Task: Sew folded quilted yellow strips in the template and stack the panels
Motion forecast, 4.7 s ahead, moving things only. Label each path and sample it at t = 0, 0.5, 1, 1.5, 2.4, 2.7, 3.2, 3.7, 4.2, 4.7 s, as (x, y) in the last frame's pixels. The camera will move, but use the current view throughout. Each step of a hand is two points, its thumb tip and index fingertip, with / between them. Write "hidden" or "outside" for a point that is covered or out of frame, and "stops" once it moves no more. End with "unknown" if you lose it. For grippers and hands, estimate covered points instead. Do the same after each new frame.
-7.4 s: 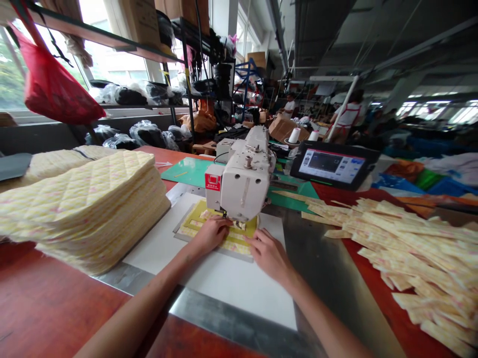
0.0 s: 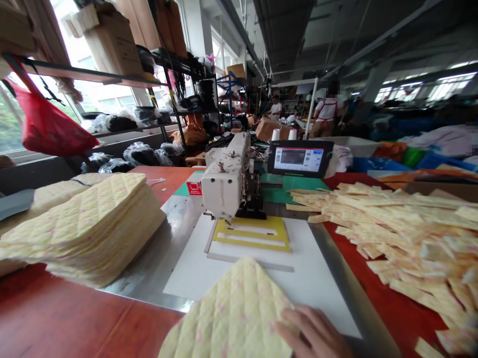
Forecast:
quilted yellow panel: (228, 316) (254, 254) (252, 240) stops
yellow fabric strip: hidden hidden hidden hidden hidden hidden hidden hidden (297, 282) (268, 308)
right hand: (293, 334)/(278, 330) (315, 297)/(295, 286) (294, 268)/(279, 258) (290, 267)/(280, 260) (301, 262)/(296, 267) (314, 262)/(306, 268) (355, 253)/(344, 243) (340, 242)/(328, 233) (289, 232)/(288, 234) (261, 261)/(262, 263)

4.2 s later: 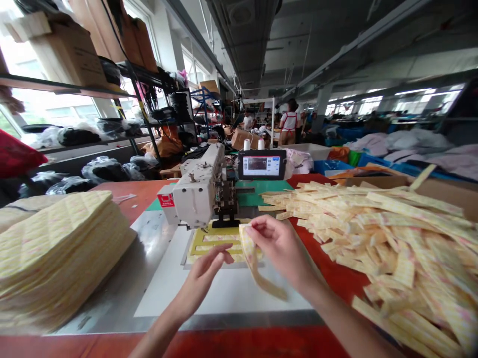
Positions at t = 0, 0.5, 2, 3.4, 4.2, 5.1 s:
yellow fabric strip: (255, 266) (241, 301) (261, 304) (234, 233) stops
left hand: (223, 252)/(232, 247) (232, 260)/(232, 261) (236, 268)/(230, 268) (200, 273)/(203, 273) (200, 253)/(205, 243) (202, 248)/(206, 242)
right hand: (248, 226)/(249, 228) (233, 260)/(236, 262) (236, 264)/(237, 272) (211, 238)/(205, 243) (206, 248)/(202, 239) (215, 246)/(208, 239)

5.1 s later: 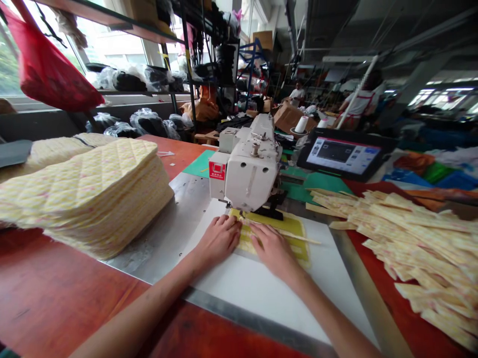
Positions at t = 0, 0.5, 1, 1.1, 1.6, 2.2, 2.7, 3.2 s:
quilted yellow panel: (269, 239) (273, 234) (266, 237) (268, 239) (272, 243) (232, 223) stops
yellow fabric strip: (279, 232) (282, 227) (277, 230) (279, 232) (275, 229) (240, 222) (225, 218) (225, 217)
left hand: (240, 233)/(244, 227) (242, 230)/(245, 227) (234, 236)/(240, 230) (235, 238)/(241, 232) (224, 254)/(237, 245) (257, 251)/(266, 232) (241, 230)/(238, 229) (240, 235)/(239, 235)
right hand: (254, 236)/(247, 224) (260, 231)/(250, 220) (256, 235)/(245, 223) (257, 237)/(248, 225) (287, 235)/(274, 229) (273, 243)/(260, 239) (243, 229)/(243, 228) (244, 232)/(244, 232)

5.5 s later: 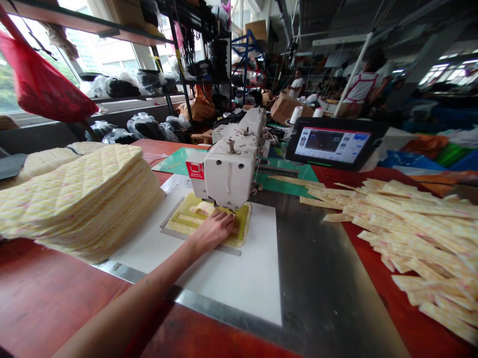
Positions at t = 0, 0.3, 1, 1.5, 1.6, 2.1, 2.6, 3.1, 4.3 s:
quilted yellow panel: (209, 220) (209, 220) (205, 219) (205, 220) (205, 220) (204, 220) (210, 218) (204, 218) (235, 231)
yellow fabric strip: (211, 209) (211, 209) (210, 207) (210, 208) (210, 209) (209, 209) (215, 207) (210, 206) (226, 217)
left hand: (233, 228)/(236, 227) (233, 228)/(237, 227) (227, 226)/(236, 225) (222, 224)/(235, 223) (221, 224)/(235, 223) (218, 221)/(230, 221) (221, 220)/(233, 219) (215, 218)/(226, 218) (186, 257)/(192, 253)

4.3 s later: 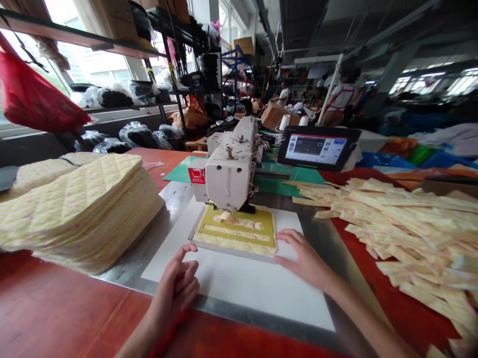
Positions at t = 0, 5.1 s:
left hand: (190, 257)/(195, 254) (68, 202)/(80, 208)

